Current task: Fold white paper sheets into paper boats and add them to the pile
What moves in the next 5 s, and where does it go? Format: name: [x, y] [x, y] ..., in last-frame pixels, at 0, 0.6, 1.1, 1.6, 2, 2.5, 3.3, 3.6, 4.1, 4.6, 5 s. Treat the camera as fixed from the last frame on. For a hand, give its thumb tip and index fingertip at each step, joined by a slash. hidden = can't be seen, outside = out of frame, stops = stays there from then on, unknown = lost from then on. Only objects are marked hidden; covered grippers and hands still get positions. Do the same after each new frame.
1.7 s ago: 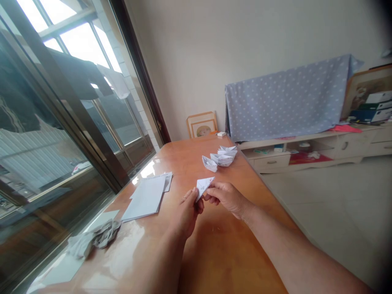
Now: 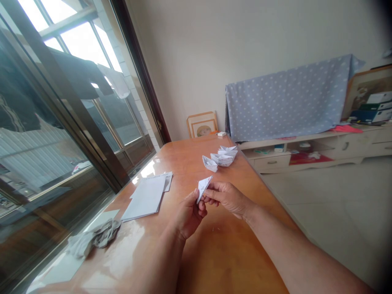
white folded paper boat: [203, 186] [205, 186] [207, 188] [203, 192] [204, 195] [205, 196] [203, 198] [201, 196] stops
left hand: [198, 189]/[202, 198] [198, 189]/[203, 198] [212, 196]/[207, 192] [203, 197]/[202, 186] [200, 196]/[202, 186] [199, 199]/[203, 187] [200, 191]/[204, 198] [198, 190]/[201, 199] [197, 191]/[200, 196] [197, 192]/[200, 196] [194, 191]/[199, 195]
right hand: [206, 193]/[204, 197] [208, 193]/[205, 197] [213, 189]/[214, 193] [206, 193]/[206, 192] [210, 193]/[205, 191] [209, 187]/[206, 199] [205, 195]/[209, 202] [203, 197]/[203, 207] [201, 200]/[200, 207] stops

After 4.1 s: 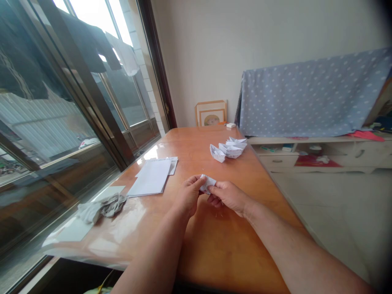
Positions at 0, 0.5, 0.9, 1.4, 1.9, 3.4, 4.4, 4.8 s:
white folded paper boat: [208, 184] [207, 183] [207, 182] [207, 182] [205, 183] [205, 177] [205, 174] [203, 178]
left hand: [205, 176]/[208, 182] [206, 177]/[207, 182] [202, 176]/[206, 180] [203, 175]/[207, 177] [200, 173]/[205, 180] [211, 178]/[211, 188] [202, 173]/[203, 182] [198, 172]/[201, 178]
right hand: [208, 186]/[205, 193] [205, 190]/[204, 195] [206, 188]/[206, 194] [205, 189]/[206, 196] [204, 190]/[207, 198] [214, 186]/[214, 191] [210, 180]/[213, 189] [208, 183]/[211, 193]

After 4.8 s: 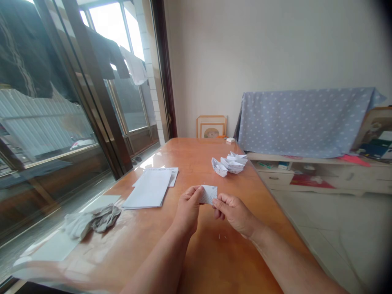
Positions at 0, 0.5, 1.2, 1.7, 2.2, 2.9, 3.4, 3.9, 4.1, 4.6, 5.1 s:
white folded paper boat: [209, 194] [209, 197] [216, 199] [218, 202] [218, 202] [217, 204] [217, 203] [214, 193] stops
left hand: [205, 188]/[207, 194] [206, 189]/[206, 198] [212, 192]/[214, 199] [215, 194]/[216, 202] [215, 194]/[217, 199] [214, 194]/[214, 198] [214, 193]/[212, 199] [202, 186]/[200, 191] [200, 185]/[196, 190] [200, 185]/[196, 188] [212, 190]/[209, 187]
right hand: [214, 200]/[217, 210] [212, 202]/[215, 212] [222, 192]/[222, 203] [222, 193]/[221, 201] [221, 193]/[220, 201] [221, 194]/[221, 202] [221, 193]/[221, 201] [229, 186]/[226, 191] [231, 185]/[228, 190] stops

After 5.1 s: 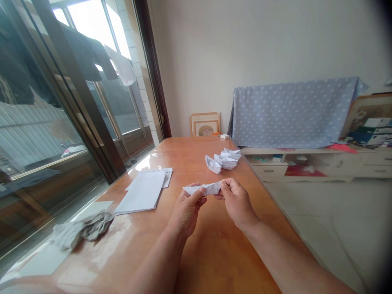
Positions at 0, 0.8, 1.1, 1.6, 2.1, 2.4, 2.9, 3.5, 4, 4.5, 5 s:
left hand: [203, 189]/[200, 186] [202, 188]/[201, 191] [201, 187]/[200, 192] [208, 191]/[206, 198] [207, 191]/[207, 199] [206, 191]/[207, 200] [204, 189]/[204, 197] [205, 190]/[206, 200] [202, 189]/[203, 197] stops
right hand: [222, 182]/[220, 185] [212, 189]/[209, 196] [211, 190]/[209, 199] [214, 188]/[212, 196] [212, 189]/[211, 197] [209, 194]/[210, 200] [214, 188]/[211, 198] [211, 192]/[210, 200] [214, 190]/[213, 196] stops

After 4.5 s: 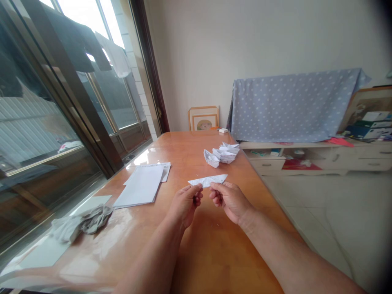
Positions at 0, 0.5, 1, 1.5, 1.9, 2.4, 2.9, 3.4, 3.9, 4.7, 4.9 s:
right hand: [212, 183]/[212, 190] [214, 183]/[213, 189] [211, 183]/[210, 188] [211, 184]/[212, 187] [213, 181]/[214, 185] [220, 175]/[218, 180] [219, 175]/[219, 179] [221, 175]/[219, 179] [222, 174]/[220, 178] [226, 171]/[224, 178] [227, 172]/[226, 179]

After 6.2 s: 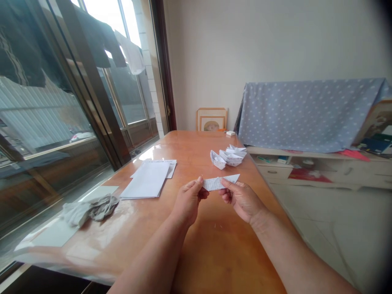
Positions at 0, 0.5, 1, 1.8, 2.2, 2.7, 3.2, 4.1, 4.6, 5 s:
white folded paper boat: [216, 183] [216, 182] [215, 182] [217, 186] [223, 180] [213, 181] [209, 184] [218, 186] stops
left hand: [202, 178]/[205, 190] [202, 177]/[211, 189] [208, 182]/[211, 191] [211, 182]/[212, 192] [195, 177]/[200, 183] [208, 181]/[215, 186] [205, 179]/[213, 182] [209, 185]/[211, 183] [210, 189]/[210, 187] [210, 190]/[211, 188]
right hand: [223, 180]/[222, 186] [223, 180]/[221, 185] [227, 176]/[221, 183] [226, 176]/[221, 186] [233, 172]/[225, 180] [219, 183]/[212, 178] [213, 190]/[207, 181] [219, 187]/[215, 185] stops

